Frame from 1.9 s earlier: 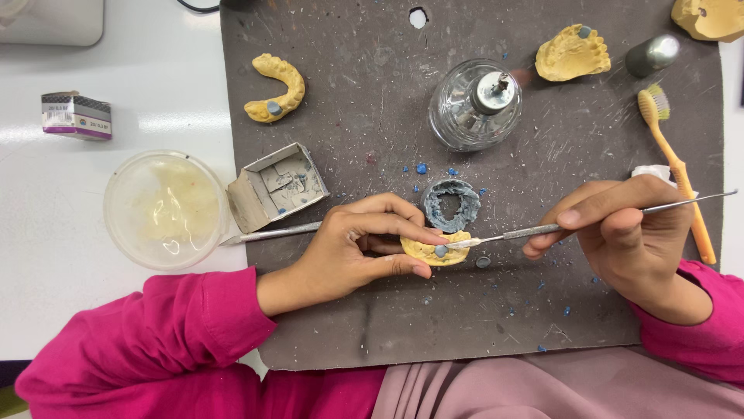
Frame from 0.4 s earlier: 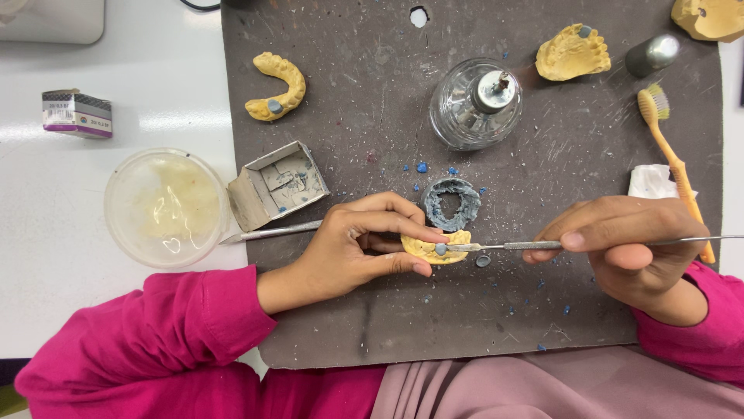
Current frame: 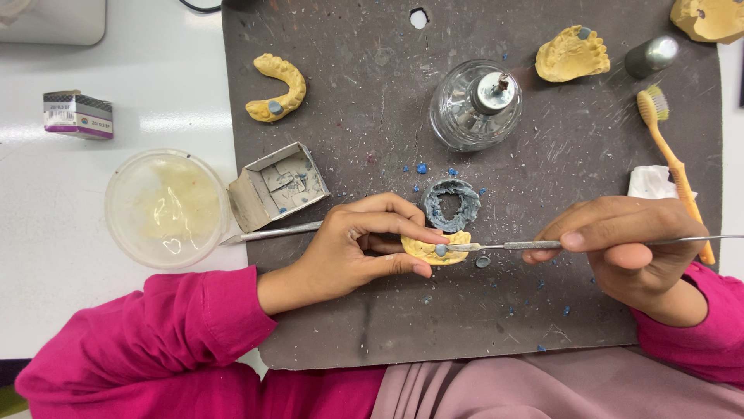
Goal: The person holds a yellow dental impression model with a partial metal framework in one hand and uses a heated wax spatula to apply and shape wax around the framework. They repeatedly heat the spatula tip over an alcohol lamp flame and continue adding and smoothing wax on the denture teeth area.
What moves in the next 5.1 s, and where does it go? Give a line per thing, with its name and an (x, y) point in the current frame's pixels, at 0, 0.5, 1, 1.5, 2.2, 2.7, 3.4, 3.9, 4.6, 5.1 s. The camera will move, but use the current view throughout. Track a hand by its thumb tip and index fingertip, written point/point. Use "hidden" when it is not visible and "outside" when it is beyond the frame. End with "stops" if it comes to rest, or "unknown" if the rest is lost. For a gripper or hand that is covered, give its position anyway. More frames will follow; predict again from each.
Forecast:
thin metal wax spatula: (593, 242) (593, 240) (621, 180) (604, 143) (565, 142) (565, 143) (620, 101) (584, 205) (574, 215) (574, 216)
right hand: (628, 260)/(567, 240) (634, 257)/(570, 241) (696, 194)/(641, 171) (669, 123)/(621, 149) (597, 115)/(566, 142) (617, 99)/(588, 144) (691, 106)/(638, 121) (647, 190)/(598, 195) (623, 210)/(582, 215) (621, 206)/(581, 216)

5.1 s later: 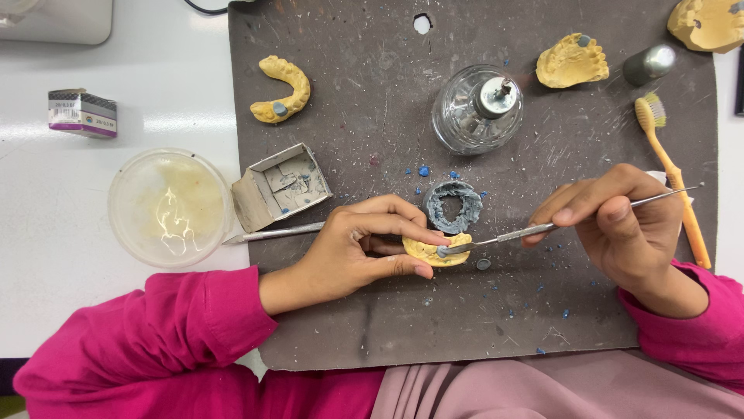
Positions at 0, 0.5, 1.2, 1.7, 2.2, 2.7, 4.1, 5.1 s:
right hand: (619, 210)/(579, 220) (617, 213)/(576, 219) (616, 209)/(578, 218) (639, 214)/(587, 219) (638, 221)/(586, 218) (635, 221)/(586, 217) (638, 220)/(585, 217) (639, 217)/(587, 215)

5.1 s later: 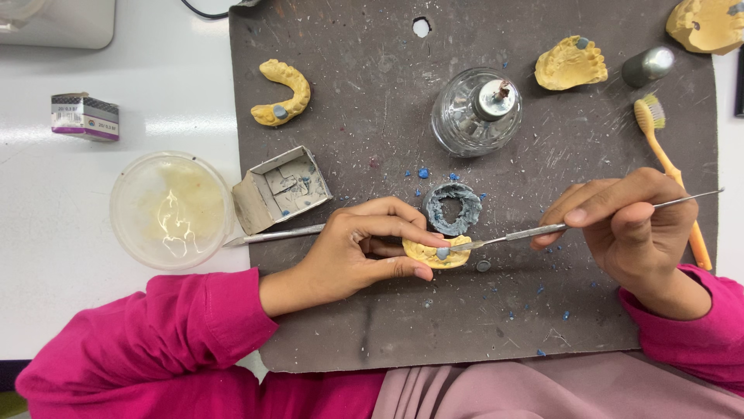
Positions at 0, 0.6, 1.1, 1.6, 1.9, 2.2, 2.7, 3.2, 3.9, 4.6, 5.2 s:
yellow dental model with blue wax tooth: (438, 253) (438, 251) (437, 252) (438, 256) (437, 256) (437, 255) (437, 255) (438, 254) (436, 256) (457, 356) (458, 369)
thin metal wax spatula: (585, 221) (597, 203) (594, 212) (595, 211) (599, 205) (603, 201) (605, 198) (605, 195) (514, 186) (497, 170) (497, 170)
left hand: (423, 272)/(439, 242) (422, 269)/(439, 241) (420, 269)/(437, 244) (421, 278)/(437, 247) (421, 277)/(437, 245) (421, 276)/(437, 244) (421, 277)/(437, 246) (422, 276)/(438, 245) (421, 277)/(439, 247) (430, 377)/(455, 346) (430, 390)/(455, 361)
right hand: (639, 218)/(587, 216) (672, 182)/(610, 196) (664, 193)/(605, 202) (669, 190)/(608, 202) (676, 182)/(610, 196) (680, 180)/(616, 193) (681, 175)/(617, 192) (678, 171)/(616, 188) (522, 199)/(512, 184) (484, 204)/(464, 197) (365, 209)/(365, 197)

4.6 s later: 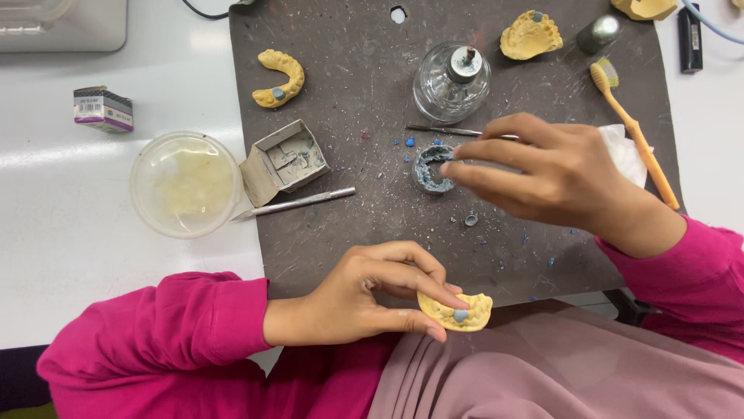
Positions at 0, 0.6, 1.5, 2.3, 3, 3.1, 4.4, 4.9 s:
yellow dental model with blue wax tooth: (457, 312) (459, 325) (428, 211) (424, 220) (425, 220) (425, 220) (429, 230) (428, 226)
silver craft knife: (294, 204) (294, 204) (575, 177) (522, 242) (496, 259) (495, 259) (515, 220) (542, 223)
left hand: (434, 335)/(455, 304) (435, 347)/(456, 318) (419, 231)/(429, 202) (413, 241)/(421, 214) (413, 241)/(421, 215) (414, 241)/(422, 215) (415, 252)/(426, 221) (416, 248)/(426, 217)
right hand: (471, 176)/(452, 168) (362, 194)/(361, 182) (578, 169)/(605, 154) (481, 246)/(500, 223) (454, 247)/(494, 255) (455, 247)/(492, 255) (480, 229)/(486, 203) (488, 224)/(484, 210)

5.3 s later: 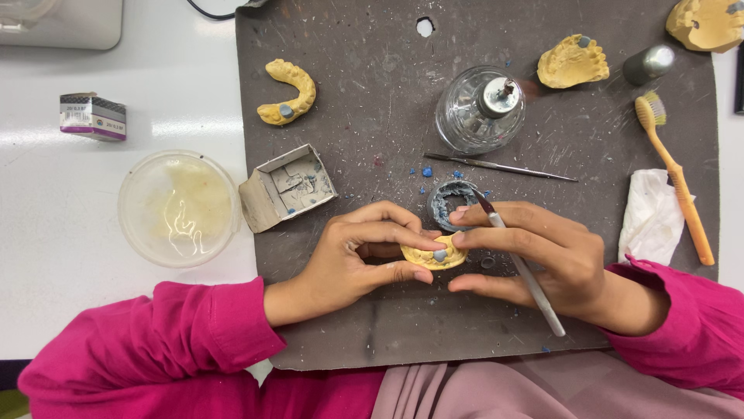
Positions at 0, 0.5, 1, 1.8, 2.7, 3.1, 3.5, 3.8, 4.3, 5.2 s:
silver craft knife: (518, 261) (515, 266) (519, 273) (557, 295) (529, 315) (530, 314) (531, 314) (532, 314) (539, 311) (536, 305)
left hand: (422, 276)/(433, 246) (422, 279)/(431, 249) (425, 286)/(439, 233) (431, 295)/(447, 217) (431, 291)/(447, 214) (431, 291)/(448, 214) (430, 290)/(448, 215) (432, 289)/(448, 214) (430, 288)/(448, 211) (432, 292)/(447, 205)
right hand: (458, 280)/(465, 234) (463, 267)/(466, 238) (471, 270)/(463, 245) (520, 281)/(518, 264) (486, 300)/(495, 288) (484, 297)/(492, 287) (483, 295)/(492, 286) (484, 295)/(493, 285) (487, 292)/(502, 284) (490, 290)/(499, 277)

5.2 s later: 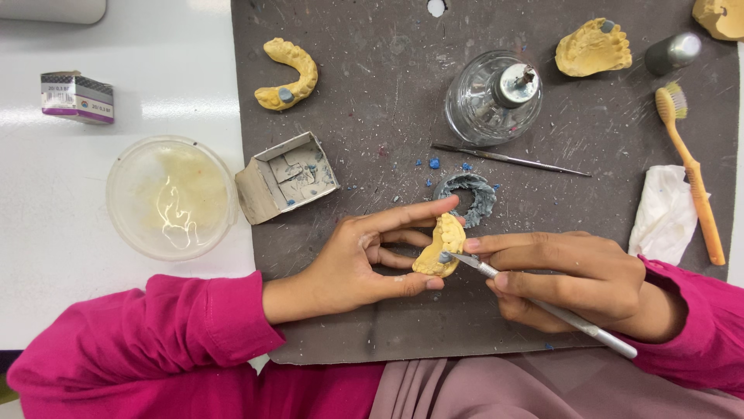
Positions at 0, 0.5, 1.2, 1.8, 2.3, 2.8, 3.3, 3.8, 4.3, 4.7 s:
yellow dental model with blue wax tooth: (442, 247) (447, 247) (444, 239) (436, 253) (438, 256) (439, 266) (445, 258) (442, 256) (441, 260) (434, 255)
thin metal wax spatula: (510, 159) (510, 159) (510, 159) (510, 159) (510, 159) (510, 159) (510, 159) (517, 155) (562, 159) (642, 101)
silver craft knife: (541, 303) (560, 287) (567, 236) (562, 261) (591, 254) (601, 209) (533, 186) (535, 195) stops
left hand: (434, 286)/(451, 198) (430, 277)/(458, 216) (416, 242)/(444, 225) (422, 262)/(442, 241) (431, 274)/(446, 248) (432, 286)/(449, 260) (431, 282)/(448, 257) (418, 287)/(445, 264) (421, 286)/(423, 277) (421, 279)/(411, 264)
right hand: (492, 286)/(503, 273) (510, 259)/(539, 251) (507, 223)/(516, 206) (512, 251)/(522, 219) (522, 265)/(532, 244) (532, 230)/(548, 204) (538, 209)/(566, 185) (544, 162)/(561, 151) (569, 163)/(572, 146) (701, 124)/(704, 129)

